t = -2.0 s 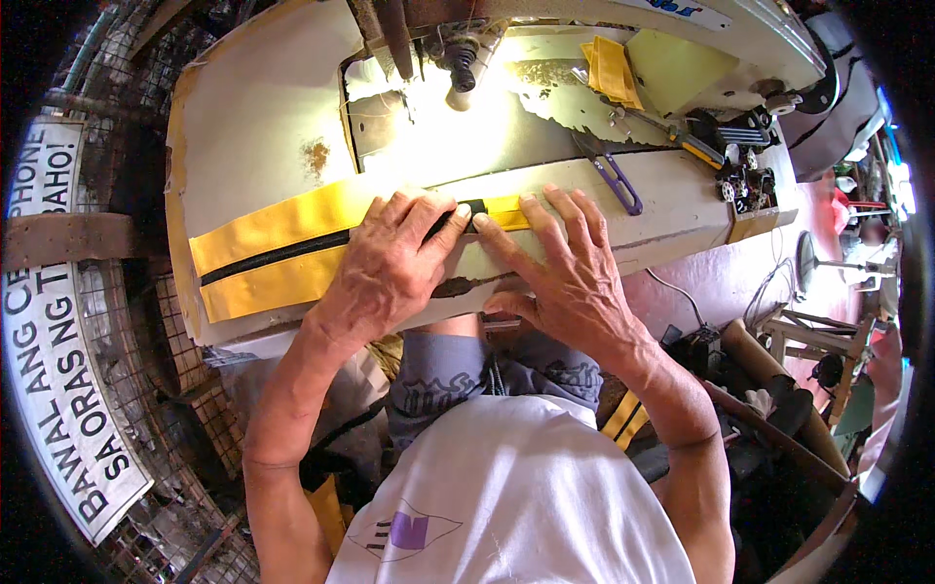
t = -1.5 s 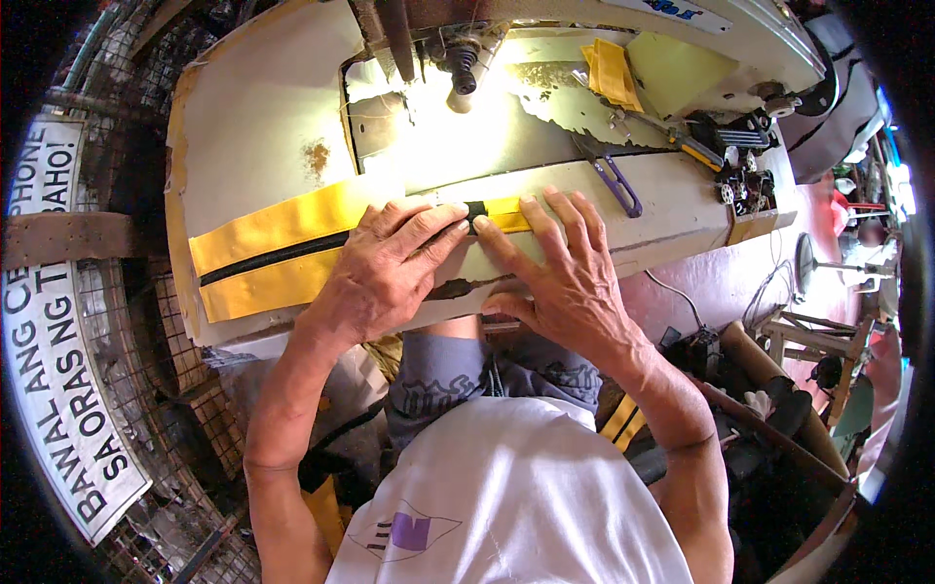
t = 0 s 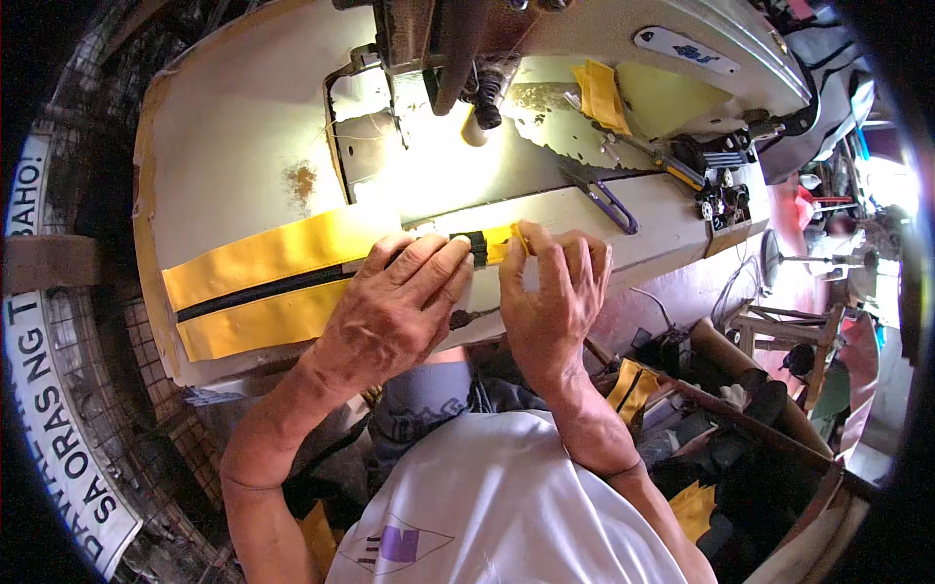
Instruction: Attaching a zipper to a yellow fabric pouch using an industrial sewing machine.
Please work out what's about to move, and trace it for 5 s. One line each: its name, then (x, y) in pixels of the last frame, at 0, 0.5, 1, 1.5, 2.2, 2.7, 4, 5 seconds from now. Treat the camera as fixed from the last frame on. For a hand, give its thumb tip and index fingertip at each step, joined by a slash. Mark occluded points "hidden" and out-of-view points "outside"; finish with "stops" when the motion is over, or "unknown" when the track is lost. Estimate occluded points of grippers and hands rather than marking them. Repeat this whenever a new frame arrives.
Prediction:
left hand: (448, 307)/(466, 260) (454, 315)/(468, 263) (443, 319)/(462, 275) (445, 318)/(461, 271) (429, 301)/(460, 260) (410, 292)/(449, 253) (427, 281)/(466, 242) (456, 274)/(461, 260)
right hand: (526, 247)/(529, 231) (492, 276)/(494, 244) (499, 287)/(486, 246) (503, 290)/(480, 245) (492, 286)/(470, 239) (498, 290)/(470, 237) (505, 296)/(486, 246) (511, 280)/(496, 247)

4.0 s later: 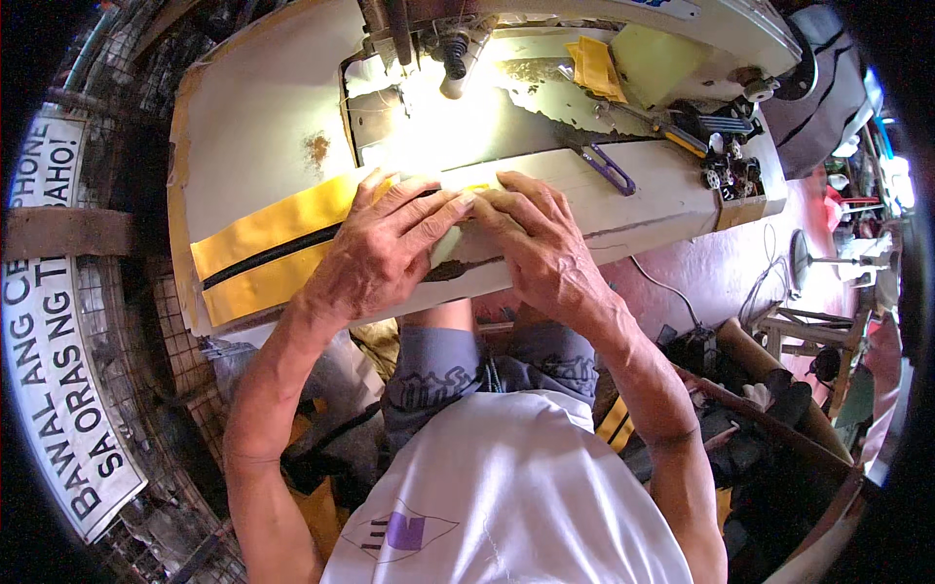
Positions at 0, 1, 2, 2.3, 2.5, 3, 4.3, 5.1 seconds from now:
yellow fabric panel with black zipper: (318, 238) (313, 237) (266, 200) (268, 194) (267, 195) (266, 196) (259, 190) (258, 195)
left hand: (427, 239)/(461, 200) (454, 232)/(457, 217) (393, 165)/(403, 136) (393, 162)/(402, 135) (390, 165)/(399, 136) (390, 163)/(400, 131) (385, 151)/(393, 123) (398, 148)/(408, 125)
right hand: (503, 256)/(481, 204) (509, 241)/(492, 207) (443, 158)/(422, 137) (444, 152)/(422, 129) (442, 151)/(423, 129) (436, 148)/(422, 129) (570, 152)/(558, 126) (809, 34)/(801, 14)

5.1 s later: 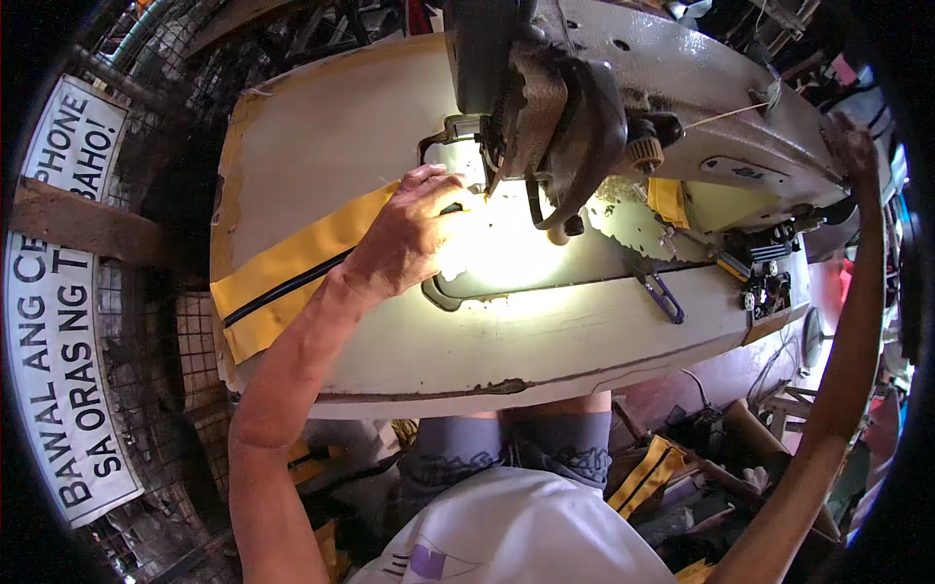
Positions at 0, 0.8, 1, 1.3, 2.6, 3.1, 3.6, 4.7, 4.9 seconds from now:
yellow fabric panel with black zipper: (318, 270) (320, 266) (322, 267) (323, 264) (458, 323) (469, 326) (465, 328) (466, 312) (475, 307)
left hand: (470, 248)/(484, 226) (469, 236)/(484, 215) (469, 237)/(483, 214) (466, 234)/(478, 211) (448, 240)/(459, 235) (471, 245)/(491, 229) (470, 251)/(484, 235) (463, 244)/(483, 215) (466, 245)/(488, 211)
right hand: (849, 132)/(844, 110) (840, 201)/(839, 192) (831, 218)/(831, 213) (845, 205)/(851, 190) (530, 273)/(527, 254) (526, 264)/(503, 228) (520, 272)/(497, 241) (579, 269)/(567, 242) (764, 254)/(767, 220)

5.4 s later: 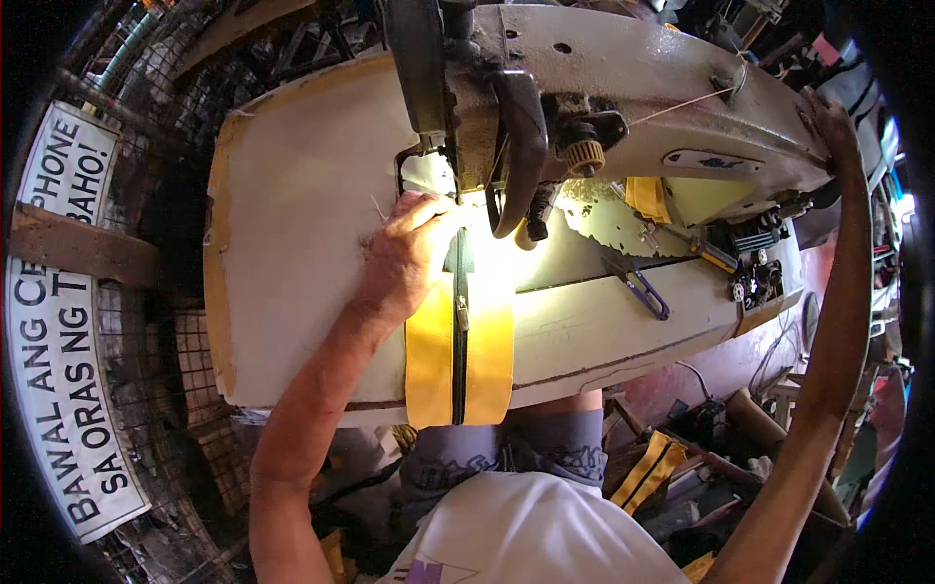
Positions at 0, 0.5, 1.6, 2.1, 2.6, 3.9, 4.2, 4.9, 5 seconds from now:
yellow fabric panel with black zipper: (462, 314) (477, 308) (465, 309) (464, 315) (461, 313) (630, 232) stops
black sewing machine handwheel: (830, 161) (852, 183) (834, 172) stops
left hand: (453, 246)/(466, 219) (441, 246)/(457, 217) (449, 249)/(464, 218) (452, 243)/(466, 215) (449, 227)/(459, 212) (447, 262)/(456, 237) stops
right hand: (809, 92)/(804, 90) (812, 201)/(817, 183) (820, 201)/(829, 188) (836, 173)/(838, 152) (572, 419)/(569, 397) (505, 259)/(489, 238) (505, 260)/(481, 237) stops

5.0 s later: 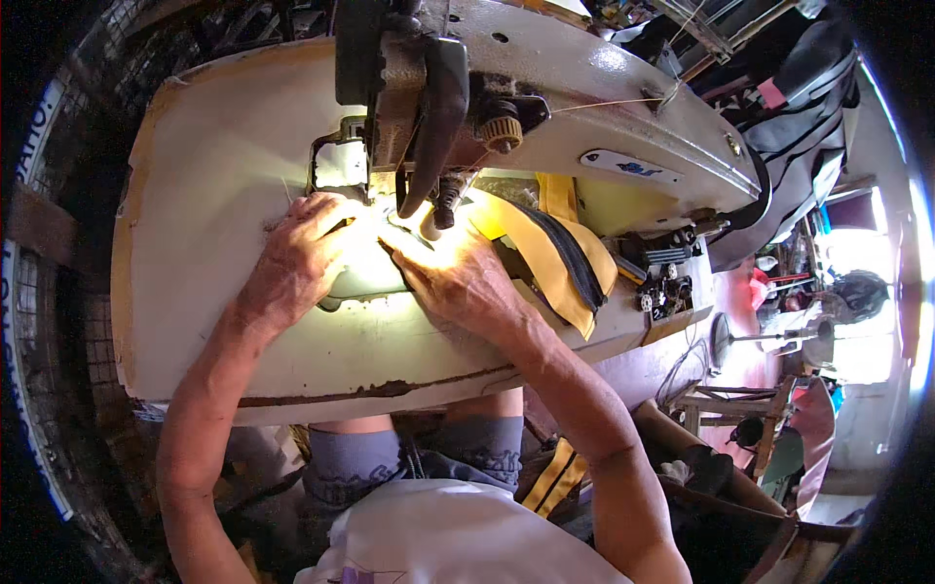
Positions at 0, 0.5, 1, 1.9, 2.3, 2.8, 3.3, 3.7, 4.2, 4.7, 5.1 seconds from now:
left hand: (352, 253)/(368, 229) (355, 241)/(376, 217) (349, 244)/(368, 219) (363, 231)/(371, 216) (364, 219)/(367, 202) (358, 210)/(358, 197) (366, 208)/(364, 191) (357, 209)/(359, 195) (357, 211)/(358, 198) (356, 219)/(352, 207) (359, 218)/(352, 202)
right hand: (411, 263)/(393, 235) (415, 255)/(399, 223) (753, 167)/(755, 152) (747, 149)/(742, 126) (768, 228)/(776, 214) (747, 149)/(744, 134) (751, 172)/(765, 159) (753, 159)/(755, 155) (758, 187)/(768, 168) (758, 173)/(764, 161) (765, 192)/(766, 168)

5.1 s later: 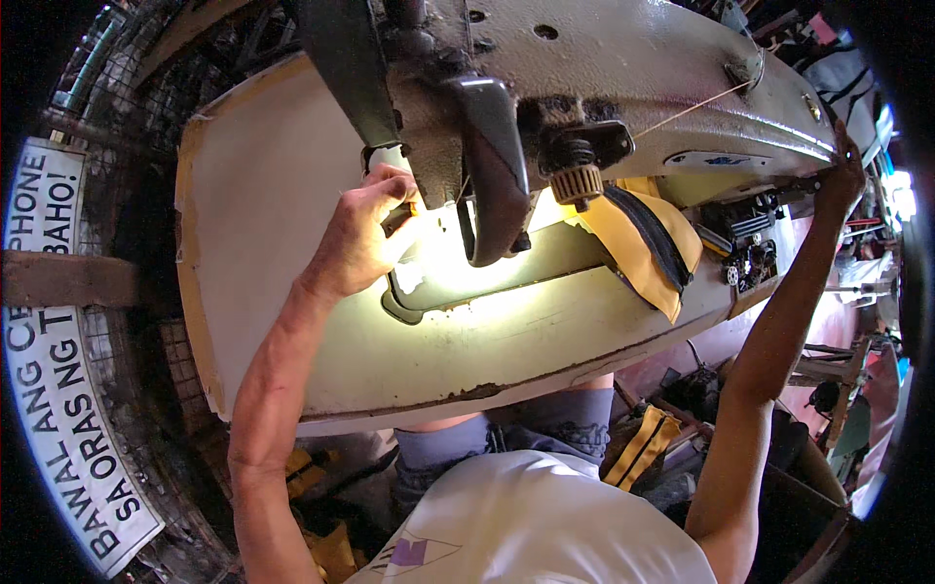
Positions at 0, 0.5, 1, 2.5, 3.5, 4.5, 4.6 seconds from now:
yellow fabric panel with black zipper: (621, 216) (614, 213) (549, 174) (400, 142) stops
left hand: (423, 221)/(412, 206) (428, 216)/(424, 193) (437, 224)/(435, 204) (427, 247)/(436, 223) (427, 245)/(435, 220) (431, 247)/(445, 221) (433, 249)/(450, 220)
right hand: (837, 144)/(835, 117) (829, 191)/(832, 183) (560, 155)/(551, 123) (467, 275)/(459, 257) (464, 284)/(454, 249) stops

